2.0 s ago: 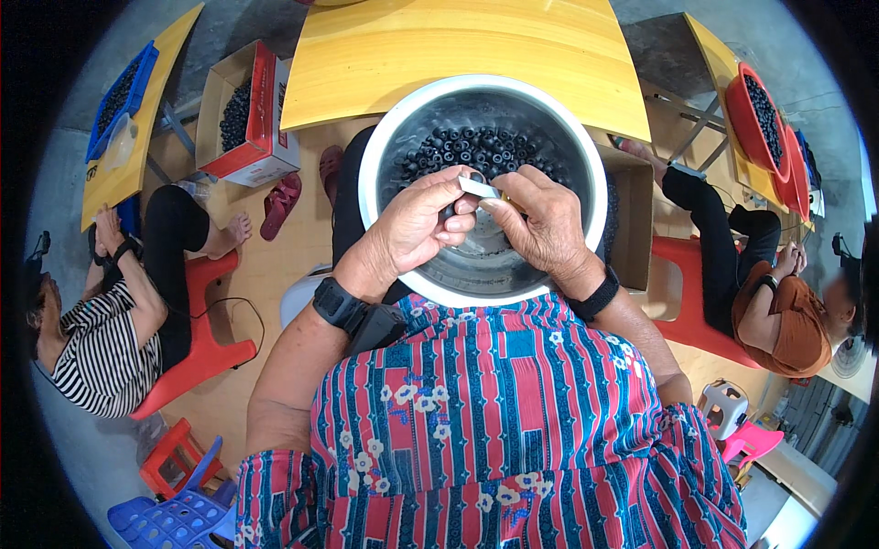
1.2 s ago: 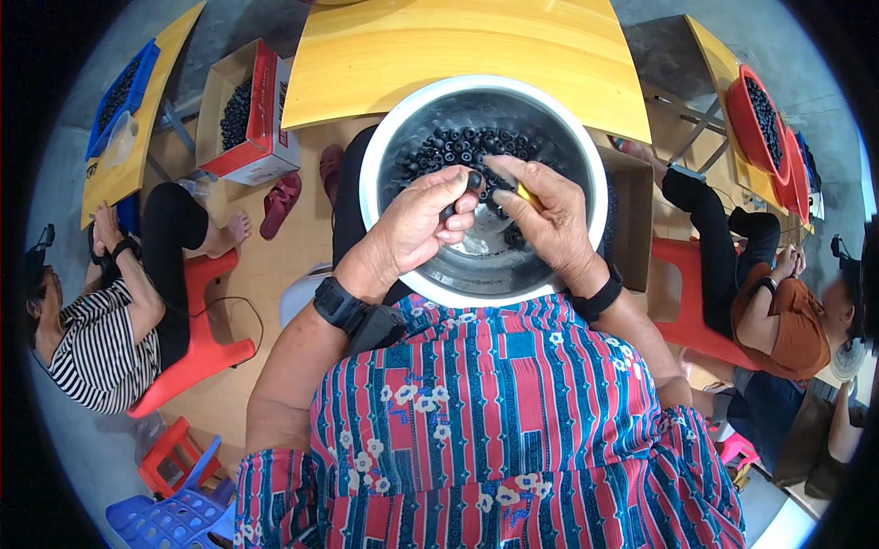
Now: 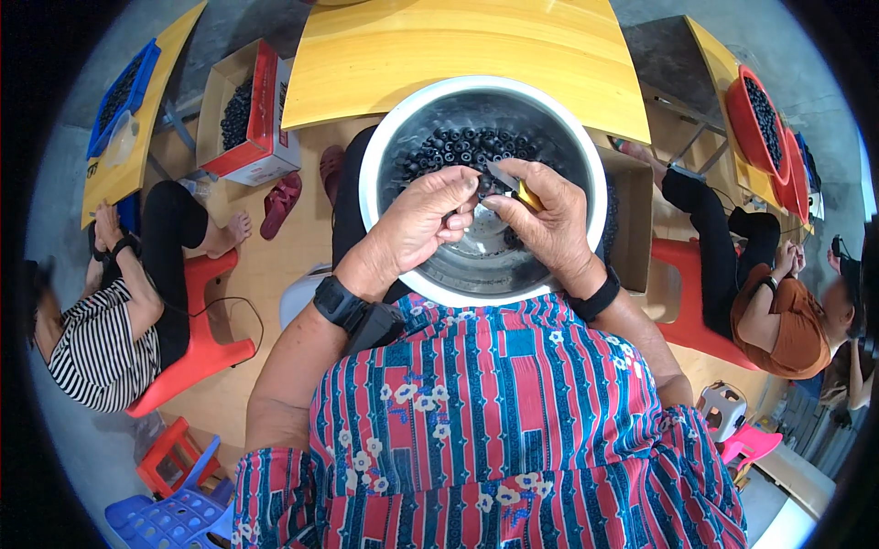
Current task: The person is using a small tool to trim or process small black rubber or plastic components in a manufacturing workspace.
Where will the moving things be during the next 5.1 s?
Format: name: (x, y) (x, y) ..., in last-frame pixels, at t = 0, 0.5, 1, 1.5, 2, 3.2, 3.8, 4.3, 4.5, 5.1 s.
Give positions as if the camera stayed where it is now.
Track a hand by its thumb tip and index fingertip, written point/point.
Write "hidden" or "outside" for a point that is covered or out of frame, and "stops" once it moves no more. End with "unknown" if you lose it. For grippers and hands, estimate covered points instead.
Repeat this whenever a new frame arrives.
small yellow-handled knife: (518, 187) (510, 187) (512, 188) (512, 181) (493, 199) stops
right hand: (489, 205)/(498, 171) (490, 202)/(488, 173) (491, 201)/(487, 174) (499, 196)/(506, 180) (486, 209)/(497, 194) (486, 206)/(498, 193) unknown

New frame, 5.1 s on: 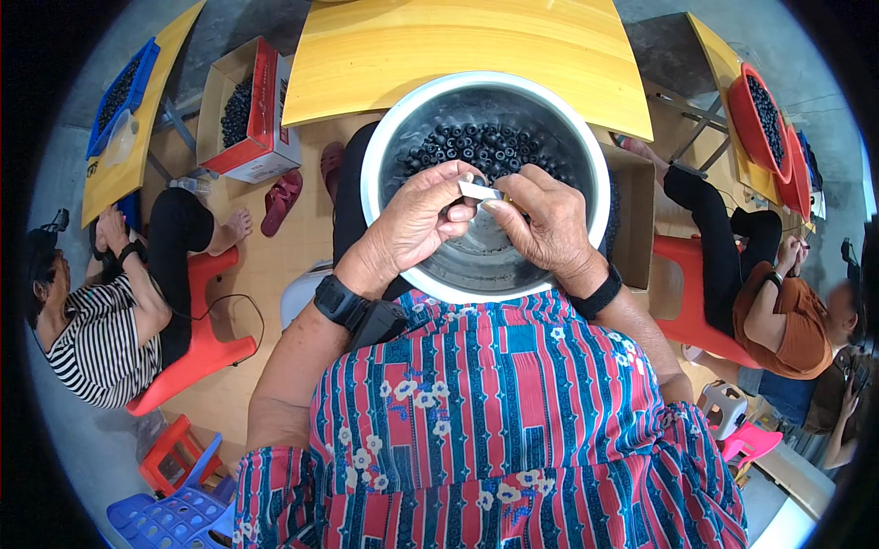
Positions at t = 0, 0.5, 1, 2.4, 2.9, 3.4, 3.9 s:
small yellow-handled knife: (494, 194) (496, 189) (493, 194) (520, 158) (519, 157) (524, 156) (529, 182)
left hand: (465, 177)/(478, 178) (466, 174)/(478, 181) (462, 170)/(476, 175) (448, 200)/(450, 192) (453, 199)/(454, 193) (468, 195)/(469, 184) (479, 180)/(488, 179)
right hand: (488, 206)/(499, 193) (490, 204)/(501, 192) (487, 209)/(499, 195) (518, 172)/(523, 176) (518, 172)/(522, 173) (520, 173)/(524, 171) (497, 202)/(498, 170)

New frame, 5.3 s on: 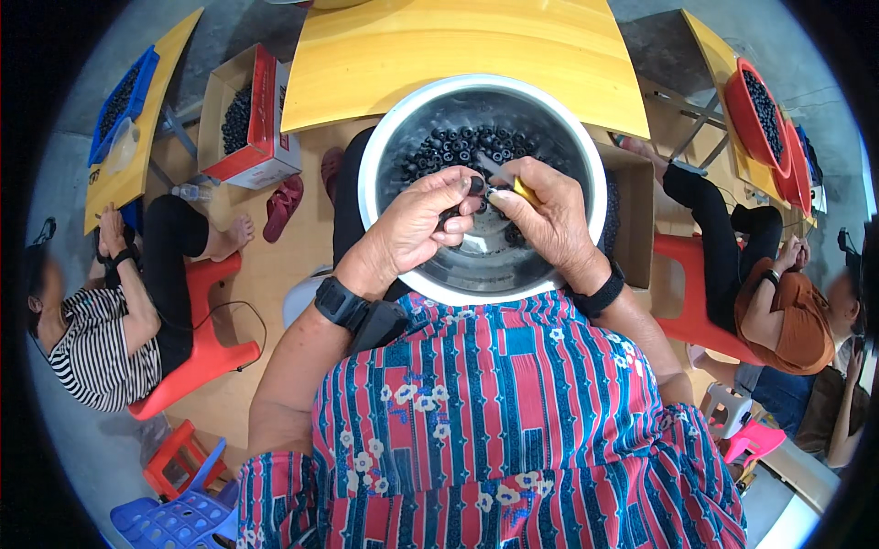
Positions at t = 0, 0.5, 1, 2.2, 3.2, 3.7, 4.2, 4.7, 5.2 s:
small yellow-handled knife: (511, 180) (493, 196) (492, 195) (492, 203) (493, 191) (492, 192) (487, 185) (472, 234) (474, 237)
small black rubber ring: (475, 185) (474, 183) (475, 184) (466, 180) (472, 179) (473, 181) (430, 148) (431, 156) hidden
handful of black rubber rings: (449, 214) (449, 216) (448, 217) (444, 212) (447, 212) (448, 213) (422, 183) stops
left hand: (464, 177)/(479, 182) (464, 183)/(480, 181) (465, 182)/(482, 182) (454, 175)/(472, 176) (459, 177)/(477, 181) (461, 177)/(478, 182) (418, 145)/(443, 151) (418, 153)/(442, 149) unknown
right hand: (492, 198)/(498, 178) (486, 207)/(494, 194) (484, 207)/(493, 193) (493, 214)/(471, 168) (488, 202)/(494, 189) (488, 200)/(494, 189) (486, 192)/(501, 196) (476, 246)/(463, 229) (483, 251)/(469, 234)

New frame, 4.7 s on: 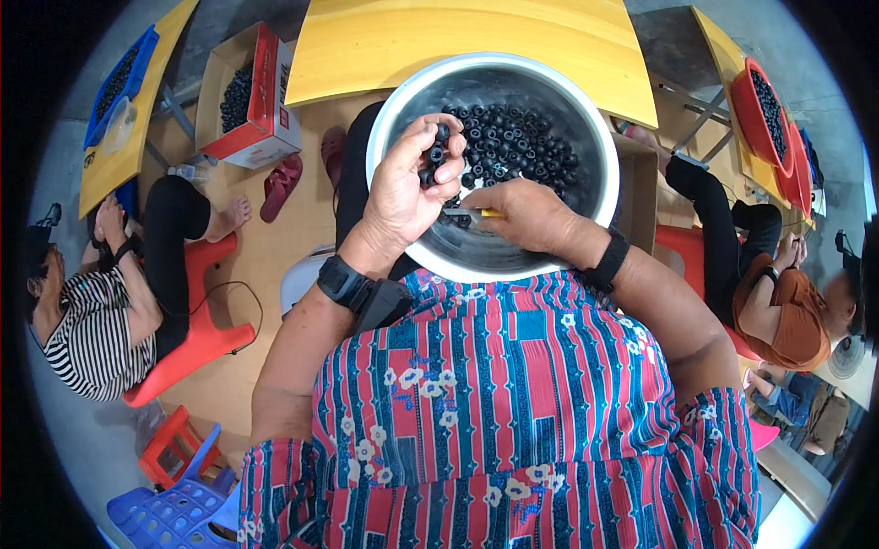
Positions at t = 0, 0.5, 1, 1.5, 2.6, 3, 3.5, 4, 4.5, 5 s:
small yellow-handled knife: (478, 213) (480, 216) (479, 224) (483, 227) (533, 140) (537, 144) (502, 169) stops
handful of black rubber rings: (431, 162) (433, 162) (435, 162) (434, 161) hidden hidden hidden hidden (460, 192) (462, 190)
right hand: (483, 225)/(469, 208) (488, 231)/(474, 213) (494, 233)/(480, 225) (494, 231)/(484, 229) (506, 153)/(496, 156) (504, 157)/(501, 154) (494, 181)/(501, 168) (493, 182)/(502, 167) (490, 185)/(502, 170) (489, 187)/(508, 175)

